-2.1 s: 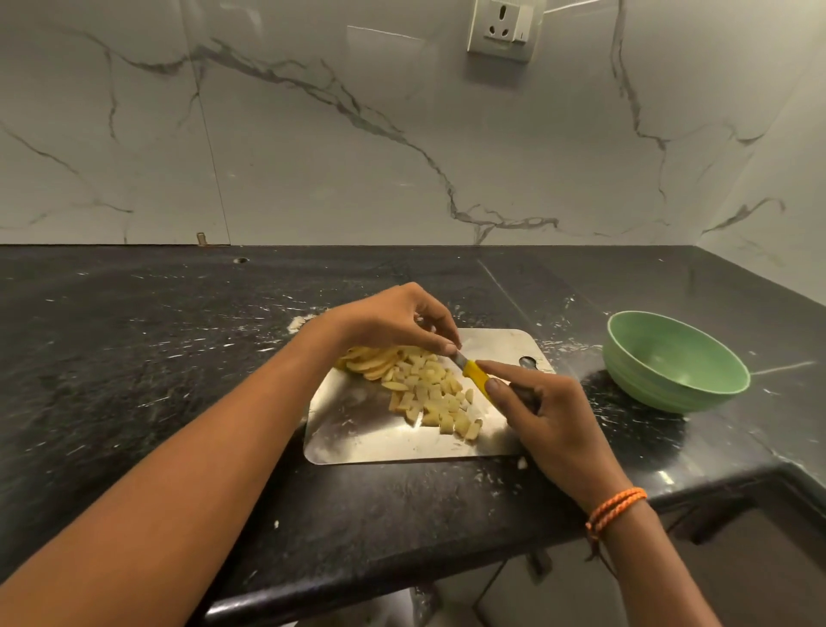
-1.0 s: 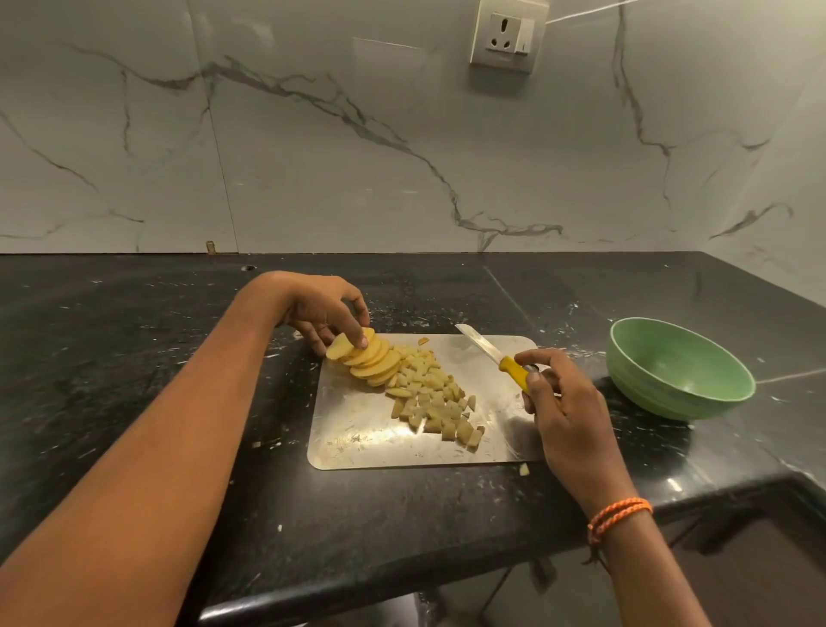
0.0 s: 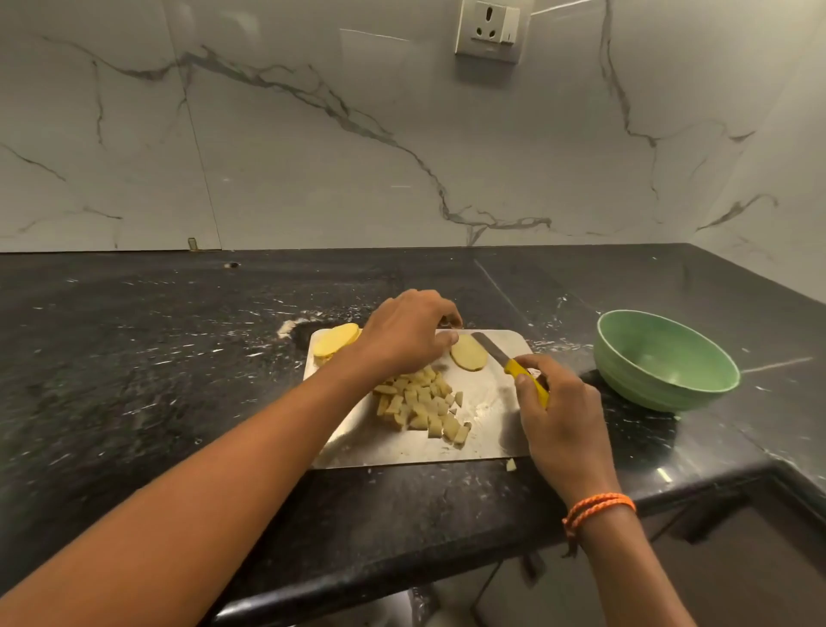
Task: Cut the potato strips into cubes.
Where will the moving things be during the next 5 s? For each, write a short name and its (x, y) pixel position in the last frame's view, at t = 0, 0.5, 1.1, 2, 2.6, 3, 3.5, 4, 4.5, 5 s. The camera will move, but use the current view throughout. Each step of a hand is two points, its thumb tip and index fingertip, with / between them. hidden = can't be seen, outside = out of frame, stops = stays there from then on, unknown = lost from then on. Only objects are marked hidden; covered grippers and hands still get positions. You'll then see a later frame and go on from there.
yellow-handled knife: (511, 367) (506, 361) (502, 366) (509, 405) (483, 367) (503, 403) (484, 359) (487, 385) (490, 388) (476, 364)
left hand: (460, 329)/(459, 317) (468, 353)/(456, 333) (474, 353)/(459, 322) (463, 351)/(448, 337) (467, 350)/(450, 331) (461, 350)/(450, 332) stops
right hand: (524, 370)/(519, 351) (507, 369)/(508, 339) (504, 370)/(503, 346) (505, 420)/(501, 392) (481, 374)/(482, 364) (500, 415)/(498, 393) (484, 363)/(481, 351) (482, 391)/(480, 372) (486, 393)/(486, 375) (475, 367)/(471, 349)

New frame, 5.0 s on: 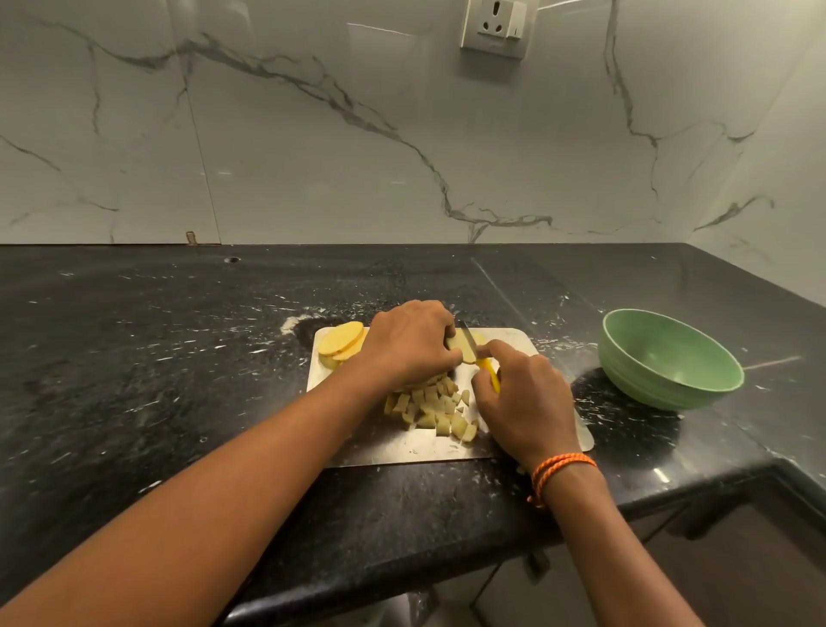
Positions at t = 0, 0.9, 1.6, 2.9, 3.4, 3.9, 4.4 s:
yellow-handled knife: (483, 362) (487, 365) (497, 396) (519, 406) (470, 359) (507, 407) (514, 369)
right hand: (482, 365)/(478, 347) (485, 367)/(482, 351) (494, 409)/(490, 384) (519, 420)/(512, 392) (470, 365)/(468, 355) (502, 419)/(498, 392) (508, 372)/(507, 352)

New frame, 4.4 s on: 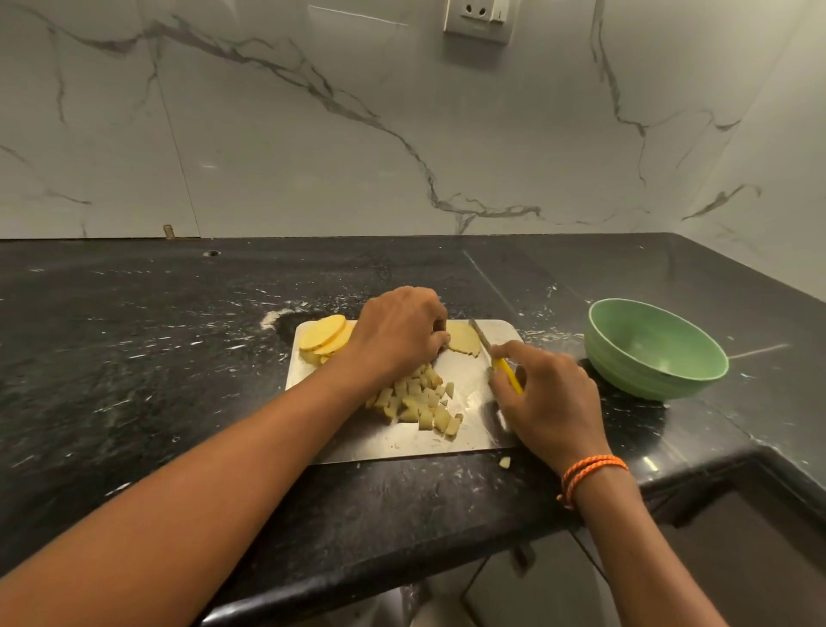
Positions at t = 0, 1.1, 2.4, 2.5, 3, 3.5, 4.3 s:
yellow-handled knife: (498, 361) (512, 351) (488, 355) (486, 358) (506, 400) (479, 348) (492, 369)
left hand: (451, 329)/(442, 326) (469, 337)/(464, 314) (466, 337)/(449, 318) (466, 337)/(444, 319) (463, 331)/(441, 311) (460, 335)/(441, 311) (455, 334)/(427, 322)
right hand: (492, 364)/(491, 343) (512, 359)/(513, 335) (490, 366)/(485, 338) (488, 365)/(483, 342) (502, 413)/(496, 380) (482, 356)/(474, 336) (493, 384)/(488, 348)

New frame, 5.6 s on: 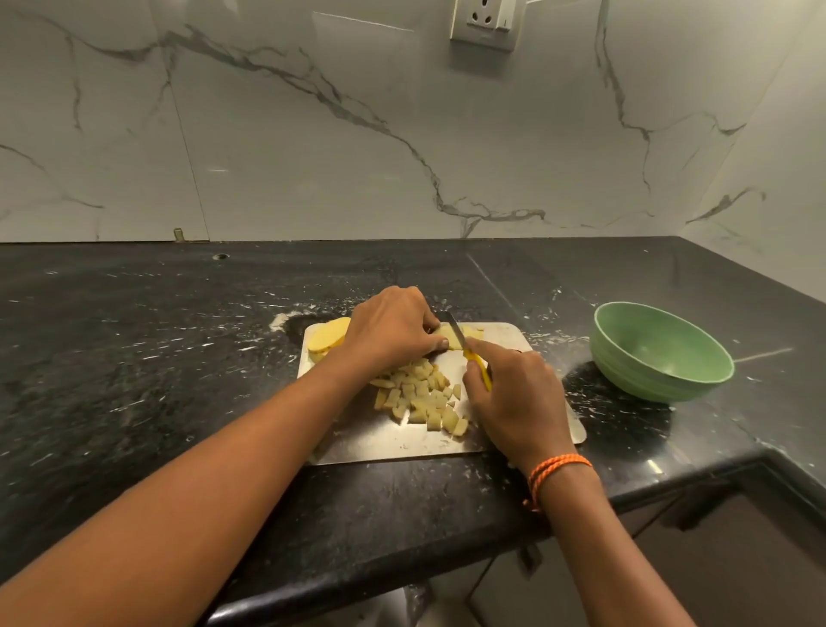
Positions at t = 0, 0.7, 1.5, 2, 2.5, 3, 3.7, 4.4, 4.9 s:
yellow-handled knife: (470, 354) (497, 403) (462, 361) (528, 349) (487, 370) (477, 370) (488, 362) (462, 373) (500, 346)
thin potato slice: (458, 336) (462, 337) (462, 336) (458, 336) (447, 361) hidden hidden hidden hidden
thick round potato slice: (328, 334) (328, 334) (328, 334) (328, 334) (328, 334) (328, 334) (324, 331) (322, 330) (424, 324)
left hand: (449, 334)/(434, 316) (445, 330)/(421, 331) (437, 325)/(421, 318) (431, 312)/(441, 305) (407, 315)/(434, 326) (409, 303)/(433, 305) (359, 326)/(358, 316) (347, 328)/(361, 321) (455, 313)/(460, 305)
right hand: (471, 362)/(467, 344) (496, 415)/(489, 378) (463, 366)/(455, 339) (533, 354)/(529, 333) (498, 382)/(491, 351) (490, 379)/(482, 352) (501, 367)/(494, 349) (470, 384)/(460, 353) (513, 355)/(510, 335)

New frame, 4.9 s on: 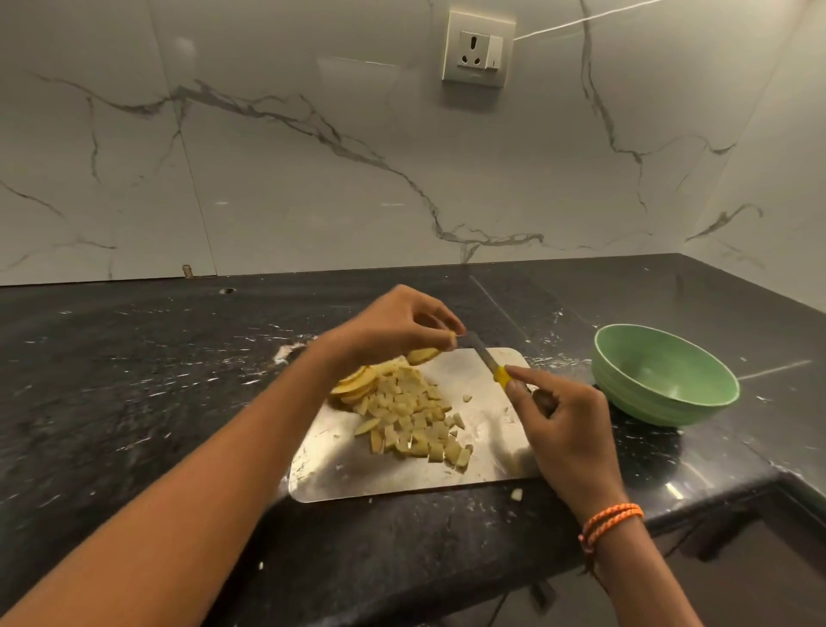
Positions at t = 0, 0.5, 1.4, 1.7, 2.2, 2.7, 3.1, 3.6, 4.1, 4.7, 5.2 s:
yellow-handled knife: (499, 374) (490, 385) (489, 401) (506, 422) (477, 384) (504, 422) (470, 375) (494, 419) (468, 379) (493, 421) (465, 383)
thick round potato slice: (423, 354) (457, 376) (456, 370) (454, 366) (452, 365) (456, 366) (451, 366) (454, 367) (453, 365) (462, 369) (461, 365)
left hand: (454, 342)/(459, 333) (465, 382)/(461, 356) (464, 379)/(451, 352) (462, 377)/(449, 349) (462, 374)/(444, 349) (463, 374)/(444, 352) (459, 373)/(444, 352) stops
right hand: (512, 382)/(509, 363) (488, 393)/(490, 363) (488, 408)/(484, 384) (503, 438)/(499, 399) (477, 392)/(472, 373) (499, 435)/(496, 396) (470, 381)/(464, 360) (489, 432)/(486, 397) (466, 387)/(458, 359) (489, 435)/(487, 405) (464, 391)/(455, 369)

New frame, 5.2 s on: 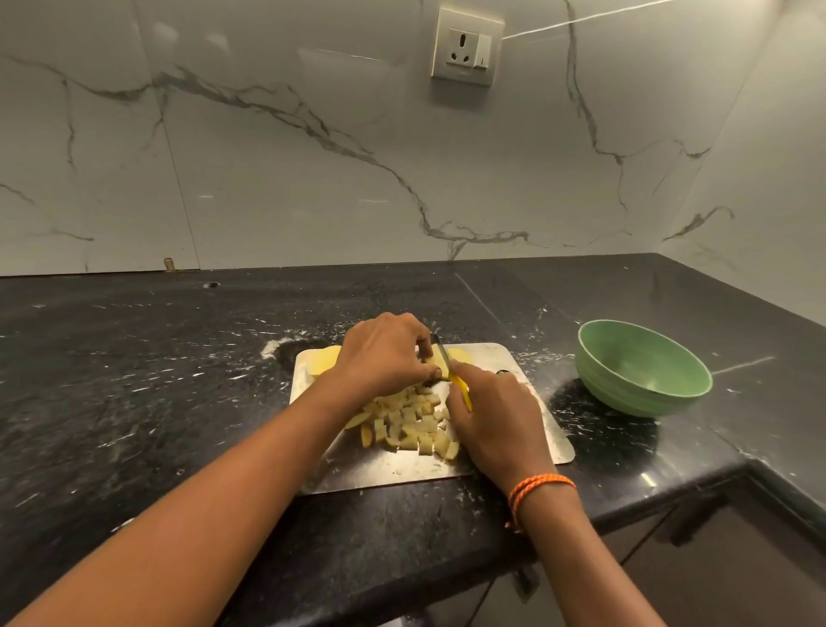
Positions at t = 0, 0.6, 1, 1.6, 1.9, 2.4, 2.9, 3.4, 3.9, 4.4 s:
yellow-handled knife: (454, 376) (464, 401) (476, 384) (455, 390) (480, 411) (481, 381) (496, 371) (497, 371) (486, 380) (489, 372)
left hand: (446, 365)/(428, 349) (445, 362)/(428, 348) (442, 365)/(425, 355) (438, 358)/(426, 353) (442, 362)/(425, 355) (442, 360)/(437, 352) (446, 365)/(465, 341) (428, 349)/(433, 335) (422, 358)/(428, 338) (441, 344)/(436, 326)
right hand: (453, 384)/(444, 363) (461, 410)/(453, 380) (476, 398)/(472, 362) (455, 397)/(446, 368) (478, 423)/(470, 389) (478, 386)/(471, 359) (495, 378)/(493, 352) (496, 378)/(492, 348) (482, 382)/(479, 352) (490, 382)/(483, 352)

